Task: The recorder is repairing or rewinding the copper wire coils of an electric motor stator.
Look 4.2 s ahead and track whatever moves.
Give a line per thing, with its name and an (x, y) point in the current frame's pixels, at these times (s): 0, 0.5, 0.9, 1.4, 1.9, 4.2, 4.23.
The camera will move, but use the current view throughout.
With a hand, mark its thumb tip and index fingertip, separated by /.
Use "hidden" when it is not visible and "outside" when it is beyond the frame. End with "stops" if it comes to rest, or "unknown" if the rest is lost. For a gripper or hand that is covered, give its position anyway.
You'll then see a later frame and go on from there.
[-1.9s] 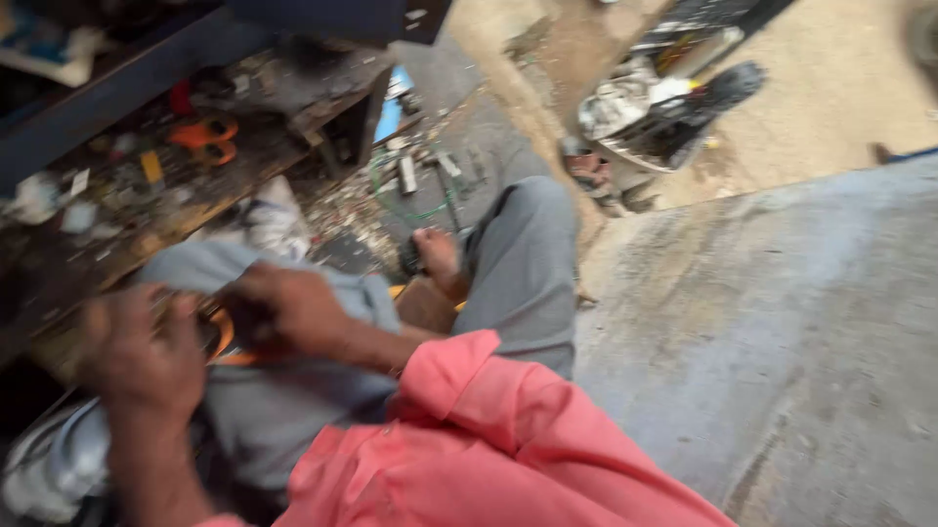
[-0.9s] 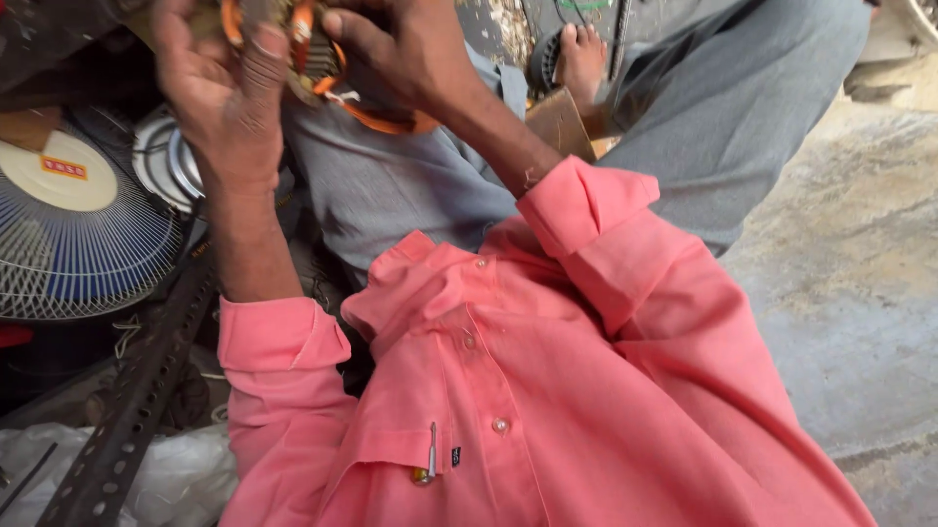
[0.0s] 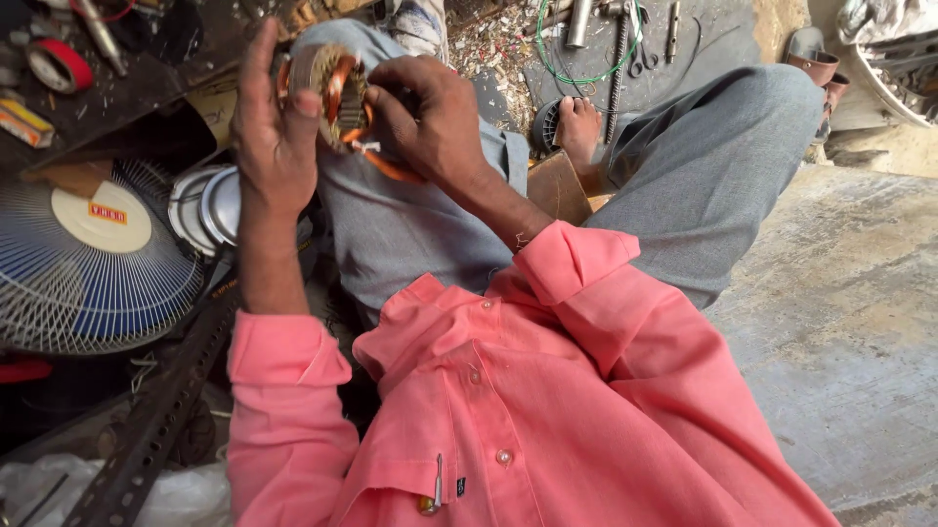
motor stator with copper coils: (328, 97) (337, 118) (338, 147) (320, 151) (315, 124) (297, 121) (292, 116)
left hand: (311, 108)/(264, 27) (315, 90)/(296, 39) (317, 103)/(330, 99) (253, 98)/(325, 113) (270, 87)/(244, 32) (295, 124)/(263, 73) (294, 124)/(261, 73)
right hand: (371, 94)/(374, 73) (389, 104)/(373, 36) (836, 107)/outside (879, 149)/outside (358, 117)/(358, 102) unknown

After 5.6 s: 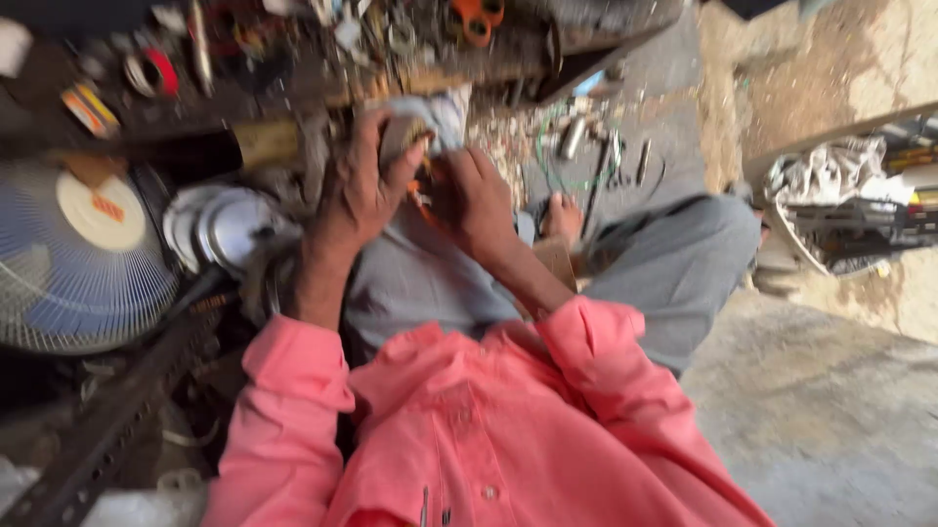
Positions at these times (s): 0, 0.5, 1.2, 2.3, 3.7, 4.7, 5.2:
motor stator with copper coils: (409, 151) (408, 150) (413, 158) (412, 147) (401, 156) (401, 160) (398, 196)
thin yellow-handled pick tool: hidden (450, 178) (432, 199) (477, 63) (455, 201) (452, 196) (445, 220)
left hand: (417, 150)/(393, 107) (417, 150)/(396, 107) (429, 159)/(403, 115) (420, 150)/(397, 103) (404, 159)/(368, 103) (407, 181)/(378, 99) (410, 254)/(407, 121)
right hand: (430, 196)/(440, 166) (442, 168)/(466, 171) (421, 199)/(434, 163) (478, 47)/(484, 31) (430, 204)/(439, 162) (424, 192)/(421, 165) (419, 227)/(414, 192)

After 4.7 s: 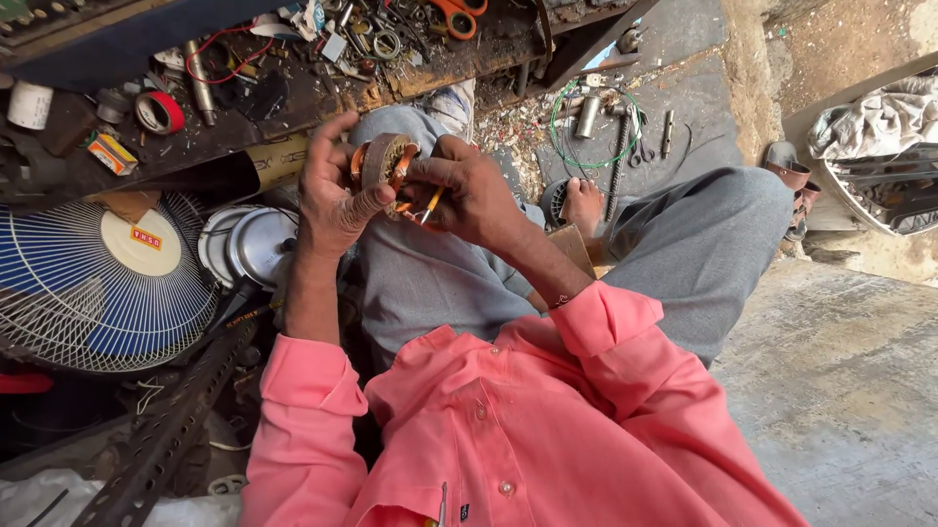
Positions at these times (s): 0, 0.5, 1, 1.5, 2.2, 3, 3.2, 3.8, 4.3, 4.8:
motor stator with copper coils: (385, 173) (386, 209) (396, 218) (405, 212) (392, 203) stops
thin yellow-handled pick tool: (431, 205) (425, 232) (434, 250) (444, 266) (451, 249) (482, 233) (444, 227) (426, 224) (424, 216) (421, 208)
left hand: (390, 194)/(356, 116) (406, 263)/(380, 136) (395, 242)/(399, 170) (420, 268)/(400, 169) (389, 235)/(353, 172) (390, 240)/(370, 174) (391, 240)/(363, 168) (409, 248)/(361, 164) (411, 245)/(362, 165) (411, 251)/(379, 178)
right hand: (414, 200)/(406, 175) (412, 235)/(402, 202) (424, 245)/(411, 223) (428, 250)/(416, 219) (423, 237)/(423, 220) (472, 240)/(472, 228) (445, 240)/(454, 225) (431, 238)/(453, 236) (443, 252)/(445, 228) (430, 224)/(441, 220)

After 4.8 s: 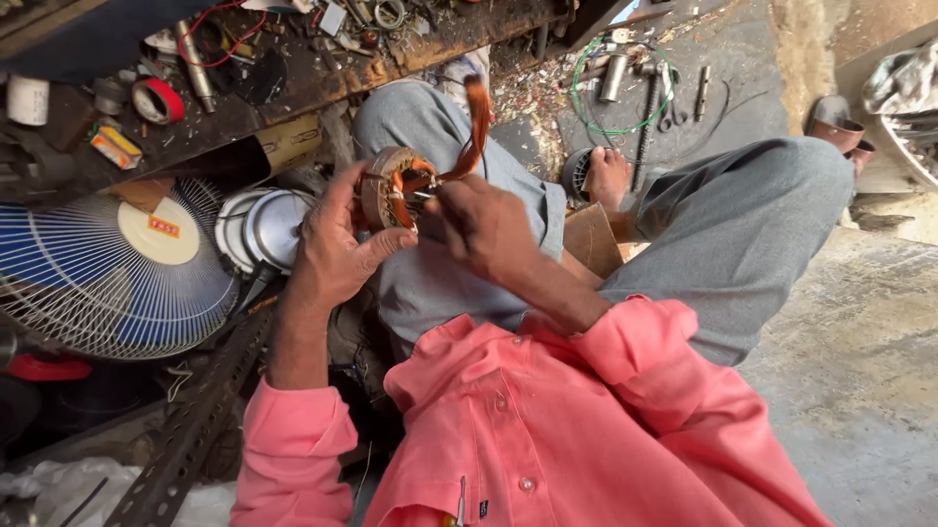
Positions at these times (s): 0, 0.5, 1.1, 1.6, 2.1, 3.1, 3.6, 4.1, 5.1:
thin yellow-handled pick tool: (425, 195) (427, 213) (427, 204) (425, 208) (428, 221) (451, 220) outside hidden hidden
left hand: (414, 243)/(378, 164) (419, 241)/(384, 168) (419, 245)/(383, 172) (418, 246)/(384, 165) (416, 244)/(382, 163) (404, 240)/(374, 160) (399, 241)/(369, 161) (389, 239)/(368, 158) (395, 232)/(362, 146)
right hand: (435, 212)/(446, 207) (436, 228)/(421, 201) (437, 228)/(428, 193) (428, 222)/(425, 200) (437, 233)/(426, 200) (446, 226)/(430, 201) (450, 11)/outside unknown

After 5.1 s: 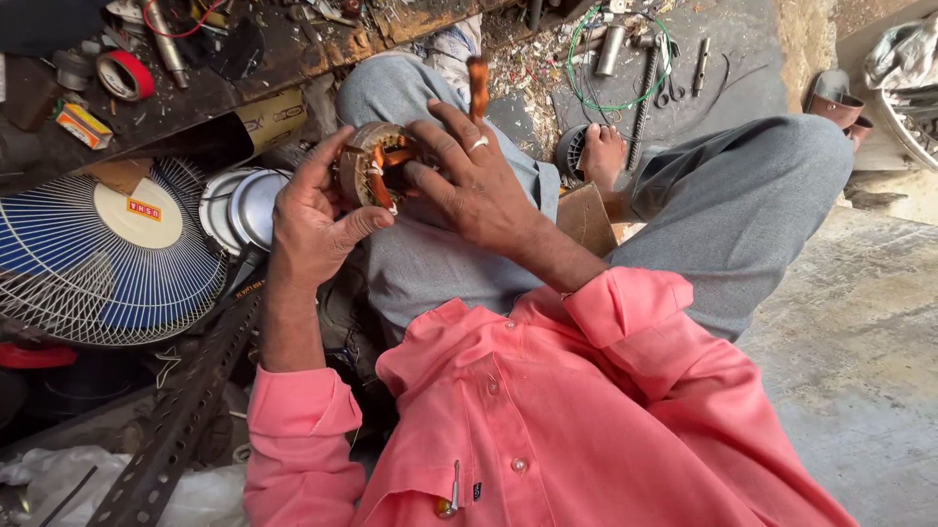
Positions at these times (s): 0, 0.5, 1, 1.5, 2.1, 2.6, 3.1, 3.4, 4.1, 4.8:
motor stator with copper coils: (377, 167) (378, 166) (382, 168) (378, 164) (378, 157) (361, 204) (328, 200) (359, 200) (358, 187) (348, 193)
left hand: (387, 219)/(351, 129) (388, 220)/(357, 128) (395, 220)/(359, 131) (370, 205)/(316, 120) (348, 177)/(301, 127) (357, 208)/(305, 155) (282, 195)/(242, 172) (345, 196)/(288, 170) (349, 181)/(301, 148) (340, 179)/(297, 145)
right hand: (417, 197)/(411, 166) (416, 198)/(416, 164) (406, 190)/(407, 162) (418, 191)/(426, 173) (444, 169)/(437, 166) (465, 209)/(452, 155) (573, 166)/(574, 169) (537, 177)/(535, 190) (433, 203)/(427, 184) (399, 211)/(381, 166)

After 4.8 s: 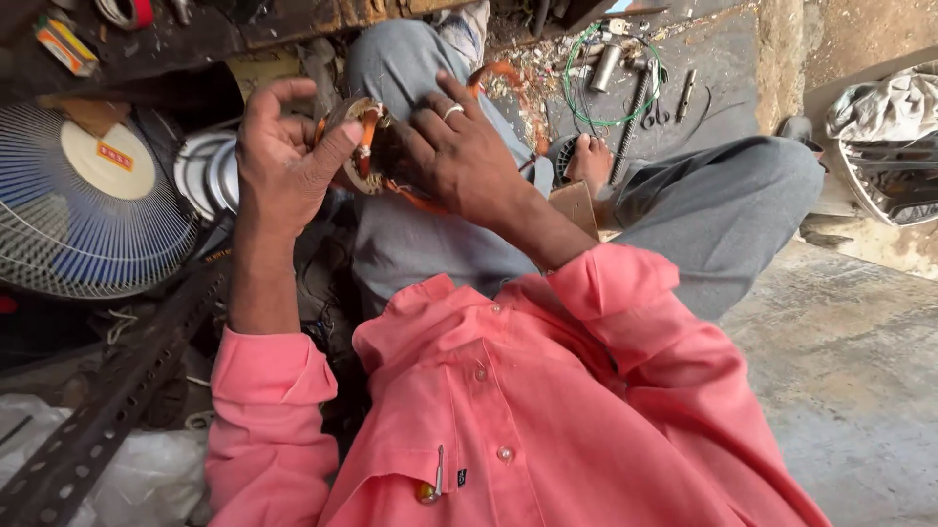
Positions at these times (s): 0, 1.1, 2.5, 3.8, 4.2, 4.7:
motor stator with copper coils: (359, 145) (403, 108) (459, 149) (396, 148) (408, 166) (407, 136)
left hand: (354, 128)/(310, 86) (388, 122)/(332, 61) (413, 147)/(386, 112) (457, 205)/(388, 101) (424, 219)/(400, 106) (386, 178)/(408, 77)
right hand: (408, 172)/(398, 120) (429, 176)/(426, 137) (451, 146)/(441, 111) (430, 142)/(427, 128) outside outside

